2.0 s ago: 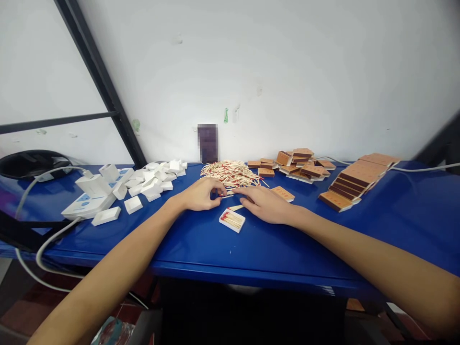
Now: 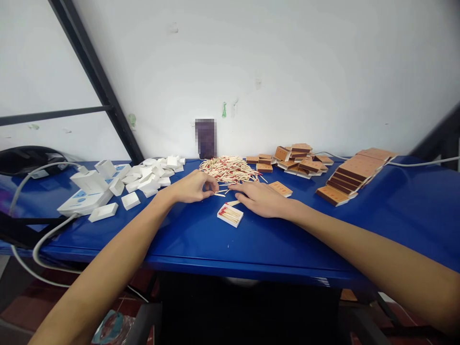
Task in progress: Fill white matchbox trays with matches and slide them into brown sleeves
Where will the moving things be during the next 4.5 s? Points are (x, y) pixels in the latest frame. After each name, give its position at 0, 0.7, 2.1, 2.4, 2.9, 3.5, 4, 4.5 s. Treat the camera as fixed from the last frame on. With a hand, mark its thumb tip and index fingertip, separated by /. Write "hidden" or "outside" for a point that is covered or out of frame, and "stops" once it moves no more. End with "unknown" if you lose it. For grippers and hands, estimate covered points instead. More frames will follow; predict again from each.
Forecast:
left hand: (211, 194)/(217, 194) (220, 196)/(226, 194) (231, 197)/(230, 197) stops
right hand: (236, 195)/(227, 189) (237, 195)/(227, 192) (234, 196)/(234, 198) (235, 195)/(237, 201) (234, 196)/(234, 199) stops

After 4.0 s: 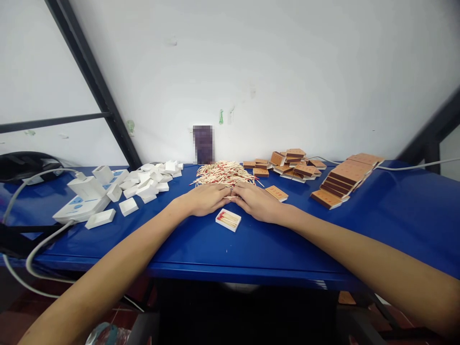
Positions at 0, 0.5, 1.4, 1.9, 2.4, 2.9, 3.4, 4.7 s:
white matchbox tray: (228, 219) (228, 219) (228, 219) (232, 217) (234, 214) stops
small bunch of matches: (231, 198) (231, 198) (232, 207) (230, 211) (234, 208) stops
left hand: (231, 201)/(227, 200) (229, 200)/(226, 202) (229, 215)/(229, 208) (223, 227)/(230, 213) (218, 214)/(226, 210) (224, 194)/(228, 196) (234, 204)/(238, 207) (232, 216)/(220, 210)
right hand: (232, 198)/(233, 201) (231, 199)/(233, 201) (233, 209)/(240, 219) (231, 211)/(232, 217) (234, 210)/(235, 211) (236, 208)/(235, 212) (237, 222)/(242, 226) (237, 219)/(235, 209)

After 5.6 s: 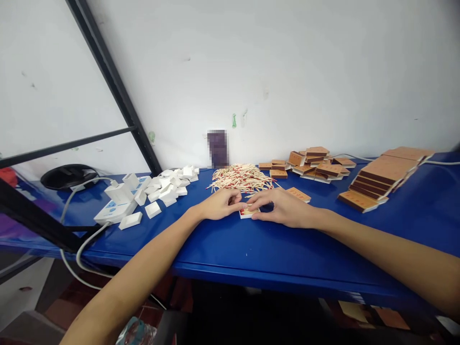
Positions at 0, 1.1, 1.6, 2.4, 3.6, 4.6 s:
left hand: (250, 206)/(235, 206) (241, 198)/(250, 195) (251, 202)/(250, 201) (236, 199)/(246, 197) (239, 193)/(250, 191) (251, 201)/(251, 202)
right hand: (252, 217)/(246, 215) (272, 195)/(263, 195) (262, 202)/(254, 199) (270, 199)/(263, 193) (260, 200)/(250, 198) (259, 195)/(251, 199)

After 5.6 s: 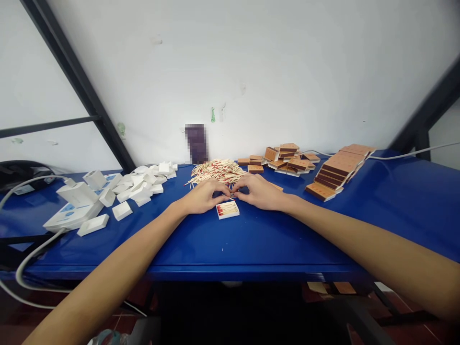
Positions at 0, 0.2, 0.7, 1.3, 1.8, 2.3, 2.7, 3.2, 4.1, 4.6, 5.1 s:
left hand: (230, 199)/(232, 200) (229, 197)/(232, 197) (228, 198)/(230, 193) (228, 194)/(231, 193) (225, 188)/(227, 181) (217, 195)/(222, 198) (216, 195)/(222, 199) (219, 197)/(223, 199) (224, 197)/(226, 199) stops

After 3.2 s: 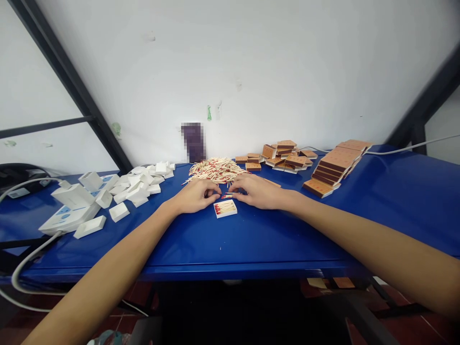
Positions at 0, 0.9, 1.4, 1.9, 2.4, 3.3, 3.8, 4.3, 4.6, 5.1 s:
small bunch of matches: (227, 196) (225, 196) (228, 197) (227, 197) (229, 197) (229, 195) (228, 194) (227, 191) (228, 204) (228, 206)
left hand: (217, 196)/(221, 198) (222, 196)/(224, 197) (222, 196)/(227, 198) (224, 197)/(226, 198) (226, 197)/(228, 199) (227, 195)/(224, 198) (225, 193)/(222, 198) (224, 190)/(219, 196) (220, 194)/(216, 201) (226, 212)/(217, 207)
right hand: (233, 195)/(229, 196) (227, 195)/(224, 197) (236, 198)/(228, 195) (231, 197)/(228, 198) (233, 197)/(233, 199) (232, 195)/(235, 199) (229, 195)/(235, 199) (229, 197)/(232, 199) (229, 208)/(236, 212) (228, 189)/(236, 200)

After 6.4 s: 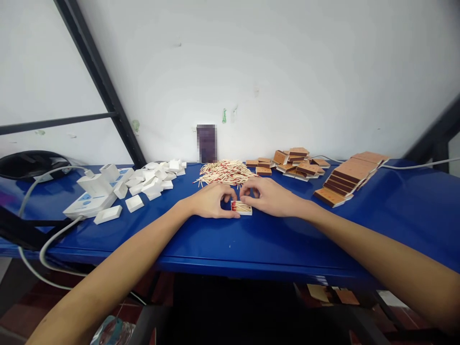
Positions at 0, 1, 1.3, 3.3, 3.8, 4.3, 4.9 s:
brown matchbox sleeve: (281, 190) (281, 190) (281, 190) (265, 210) (262, 209) (257, 209) (249, 207)
left hand: (240, 219)/(234, 206) (238, 206)/(232, 205) (237, 203)/(233, 204) unknown
right hand: (242, 200)/(242, 203) (240, 206)/(238, 205) (240, 203)/(238, 200) (258, 222)/(244, 199) (249, 220)/(238, 202) (242, 219)/(232, 199) (241, 215)/(226, 198)

